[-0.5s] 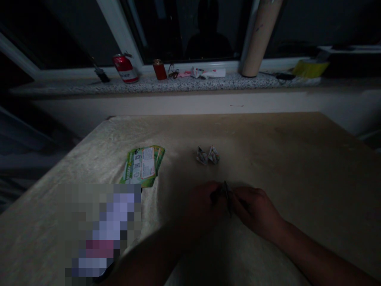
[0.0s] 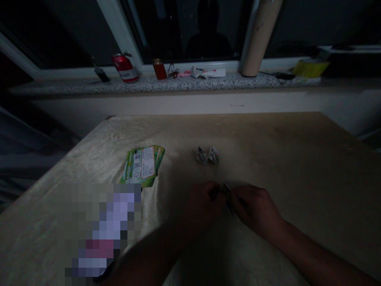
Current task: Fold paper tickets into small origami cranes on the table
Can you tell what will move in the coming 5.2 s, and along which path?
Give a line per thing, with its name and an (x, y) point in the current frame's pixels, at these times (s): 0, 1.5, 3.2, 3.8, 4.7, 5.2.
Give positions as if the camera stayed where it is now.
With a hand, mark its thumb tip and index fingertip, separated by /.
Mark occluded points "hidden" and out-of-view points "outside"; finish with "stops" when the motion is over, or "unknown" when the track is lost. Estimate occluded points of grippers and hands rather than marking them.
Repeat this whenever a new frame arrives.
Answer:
small folded paper crane: (228, 198) (215, 180) hidden (212, 157) stops
left hand: (222, 195)/(223, 202) (217, 178)/(217, 185) (219, 184)/(219, 176) (216, 182)/(217, 175) (157, 173)/(155, 167) (148, 167)/(150, 171)
right hand: (230, 196)/(233, 208) (222, 185)/(221, 191) (211, 158)/(211, 153) (215, 155)/(219, 156) (214, 164)/(214, 163) (226, 177)/(227, 182)

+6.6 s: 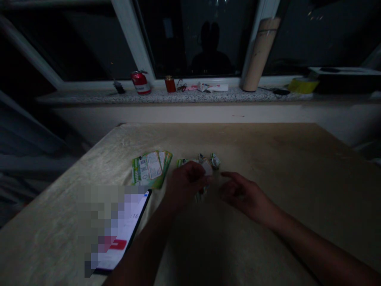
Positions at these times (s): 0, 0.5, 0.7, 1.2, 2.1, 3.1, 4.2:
green and white paper ticket: (198, 172) (228, 188) (230, 188) (232, 189) (236, 188) (233, 199) (234, 200)
green and white paper ticket: (187, 165) (186, 169) (181, 167) (180, 168) (180, 173) stops
left hand: (212, 179)/(204, 178) (202, 184)/(197, 172) (191, 185)/(191, 172) (191, 185)/(193, 175) (231, 194)/(232, 193) (229, 195)/(224, 195) (227, 190)/(225, 190)
right hand: (224, 196)/(220, 179) (236, 199)/(231, 194) (238, 198)/(234, 192) (237, 199)/(234, 192) (244, 203)/(244, 200) (237, 198)/(241, 184) (235, 193)/(238, 194)

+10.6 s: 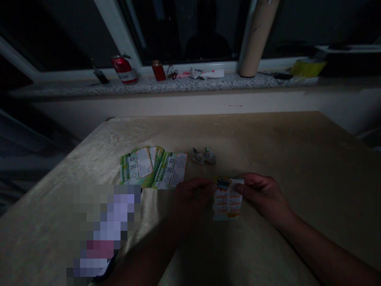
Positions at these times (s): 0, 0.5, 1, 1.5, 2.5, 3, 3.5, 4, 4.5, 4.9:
green and white paper ticket: (228, 199) (229, 201) (223, 196) (237, 179) (225, 193) (226, 196) (228, 201) (224, 197) (222, 198) (221, 197)
left hand: (215, 186)/(217, 186) (218, 187)/(219, 187) (212, 180)/(212, 183) (213, 181)/(212, 192) (211, 184)/(211, 186) (214, 187)/(214, 190) (220, 189)/(218, 191) (216, 185)/(214, 188) (213, 182)/(211, 184) (211, 180)/(210, 183)
right hand: (235, 187)/(233, 185) (239, 182)/(236, 189) (236, 191)/(230, 181) (235, 189)/(232, 189) (226, 203)/(222, 197) (228, 199)/(222, 190) (231, 193)/(231, 196) (234, 188)/(234, 192) (233, 190)/(233, 192) (230, 193)/(231, 195)

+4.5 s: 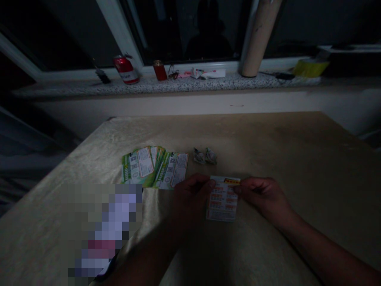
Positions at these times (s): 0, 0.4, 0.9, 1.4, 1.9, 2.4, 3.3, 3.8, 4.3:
green and white paper ticket: (223, 199) (222, 197) (222, 199) (219, 204) (224, 207) stops
left hand: (214, 182)/(212, 184) (212, 180)/(211, 183) (212, 183)/(213, 184) (211, 187)/(209, 181) (225, 204)/(228, 194) (223, 207)/(226, 198) stops
right hand: (234, 190)/(235, 192) (232, 194)/(232, 195) (235, 184)/(234, 183) (227, 198)/(226, 195) (228, 204)/(225, 191) (232, 183)/(233, 182) (232, 221)/(226, 181) (230, 216)/(226, 180) (233, 188)/(230, 168)

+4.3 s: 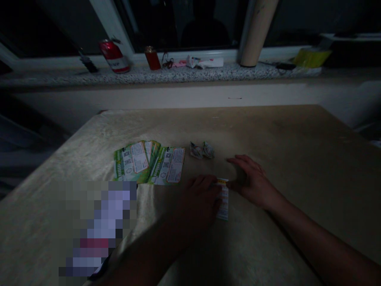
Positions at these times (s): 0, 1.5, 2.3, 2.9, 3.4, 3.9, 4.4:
green and white paper ticket: (222, 199) (221, 201) (221, 200) (221, 200) (218, 203) (214, 200) (217, 199)
left hand: (220, 200)/(224, 192) (216, 205)/(224, 191) (217, 203)/(223, 191) (217, 205)/(224, 190) (213, 192)/(221, 188) (201, 179)/(210, 178) (209, 196)/(211, 189)
right hand: (230, 182)/(228, 162) (225, 218)/(217, 180) (230, 179)/(226, 164) (225, 224)/(220, 176) (226, 225)/(213, 180) (228, 221)/(212, 184) (230, 216)/(212, 184)

